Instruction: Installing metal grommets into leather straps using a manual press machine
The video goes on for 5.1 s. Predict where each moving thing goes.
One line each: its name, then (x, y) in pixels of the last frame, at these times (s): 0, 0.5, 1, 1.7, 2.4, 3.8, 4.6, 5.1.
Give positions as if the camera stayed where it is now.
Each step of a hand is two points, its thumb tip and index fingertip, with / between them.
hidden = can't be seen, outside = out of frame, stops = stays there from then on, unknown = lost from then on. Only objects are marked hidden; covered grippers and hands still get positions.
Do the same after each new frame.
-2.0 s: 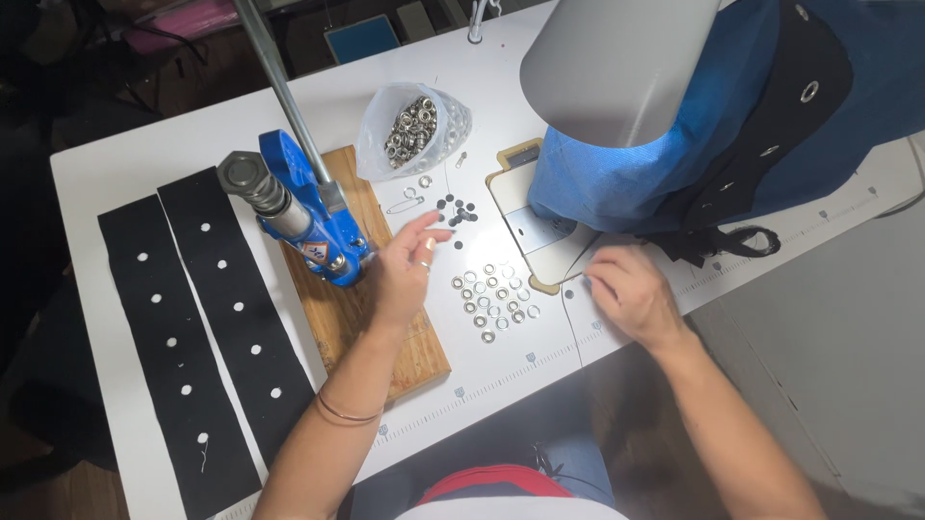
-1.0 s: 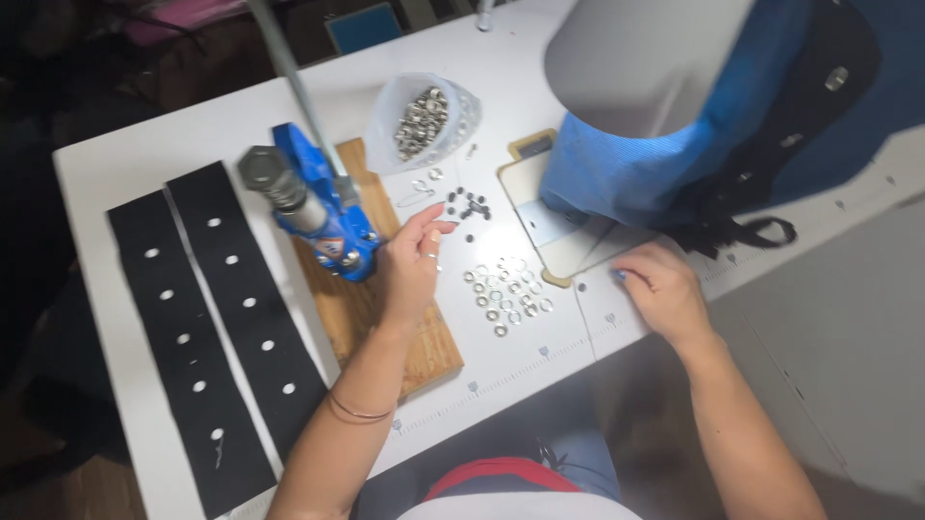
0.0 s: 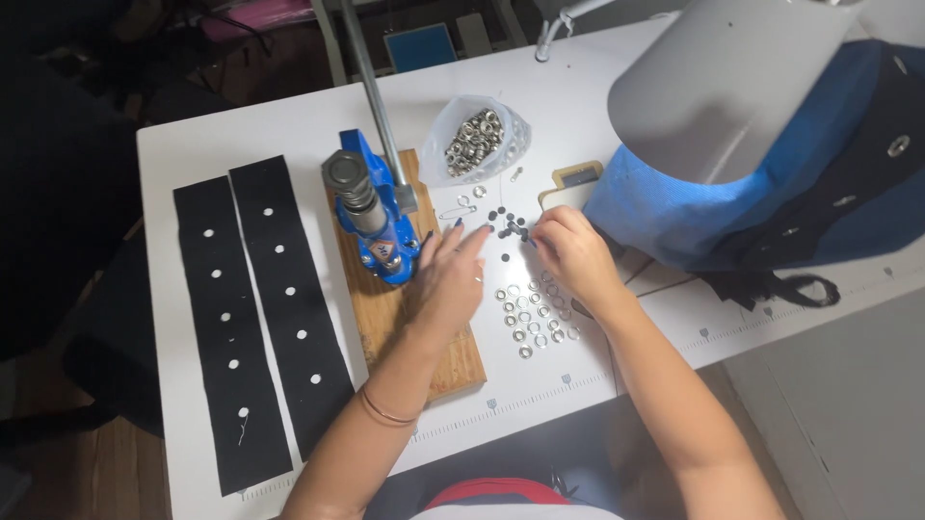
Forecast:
pile of small black punched-out dots: (510, 225) (510, 225) (510, 225) (513, 225) (515, 224) (505, 230) (521, 230) (521, 200)
left hand: (479, 260)/(485, 229) (514, 251)/(509, 214) (497, 287)/(504, 262) (522, 239)/(520, 235) (506, 223)/(508, 218) (464, 244)/(476, 213) (521, 267)/(515, 227) (570, 240)/(536, 190)
right hand: (542, 241)/(537, 239) (564, 234)/(540, 244) (564, 238)/(538, 230) (566, 232)/(542, 228) (568, 232)/(542, 228) (571, 233)/(546, 217) (560, 228)/(550, 219) (570, 216)/(559, 203)

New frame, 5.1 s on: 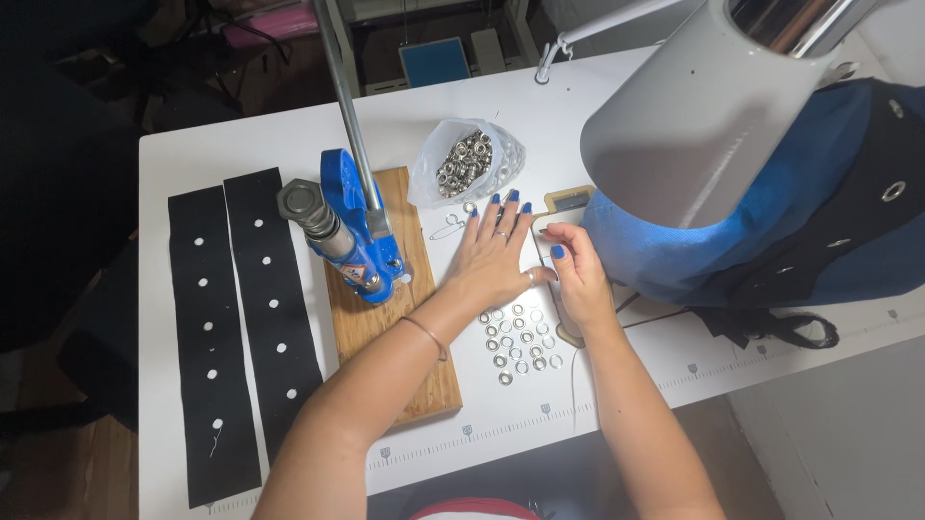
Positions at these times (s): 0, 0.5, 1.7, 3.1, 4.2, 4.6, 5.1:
clear plastic bag of grommets: (465, 162) (447, 127) (445, 129) (445, 129) (445, 129) (445, 129) (462, 128)
pile of small black punched-out dots: (511, 224) (517, 192) stops
left hand: (557, 267)/(527, 214) (484, 201)/(503, 174) (474, 238)/(461, 200) (435, 223)/(429, 189) (445, 223)/(448, 213) (448, 224)/(453, 221) (440, 134)/(442, 124)
right hand: (557, 243)/(549, 229) (564, 256)/(554, 219) (480, 244)/(490, 196) (500, 235)/(498, 230) (613, 328)/(606, 322) stops

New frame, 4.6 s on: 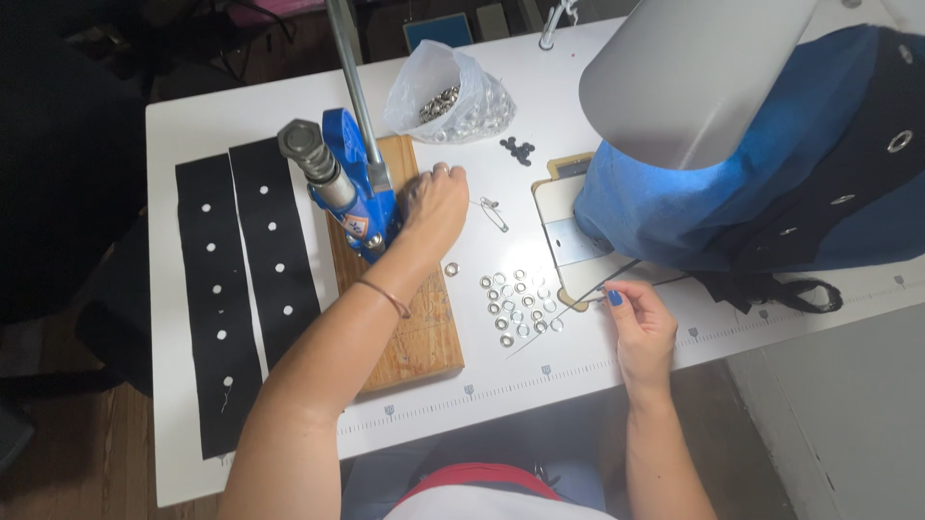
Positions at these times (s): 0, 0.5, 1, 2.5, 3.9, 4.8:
clear plastic bag of grommets: (447, 95) (464, 92) (475, 119) stops
left hand: (451, 192)/(456, 189) (442, 98)/(444, 88) (516, 151)/(528, 134) (469, 168)/(483, 153) (486, 210)/(491, 202) (486, 203)/(493, 195)
right hand: (614, 290)/(607, 284) (618, 290)/(609, 286) (588, 284)/(583, 279) (549, 230)/(537, 220) (550, 227)/(538, 217) (615, 266)/(609, 259)

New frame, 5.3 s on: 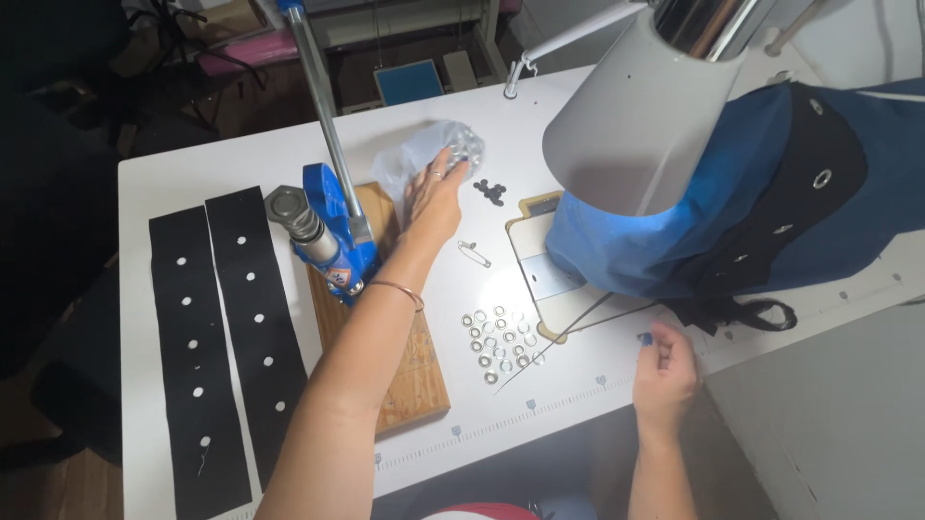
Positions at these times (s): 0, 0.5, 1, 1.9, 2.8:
loose dark thread: (523, 368) (523, 368) (523, 368) (540, 351) hidden
left hand: (434, 202)/(466, 162) (462, 248)/(480, 246) (476, 227)/(483, 223) (305, 403)/(317, 399) (247, 462)/(260, 449)
right hand: (655, 348)/(660, 326) (660, 342)/(661, 327) (653, 344)/(647, 331) (572, 338)/(570, 343) (693, 323)/(684, 310)

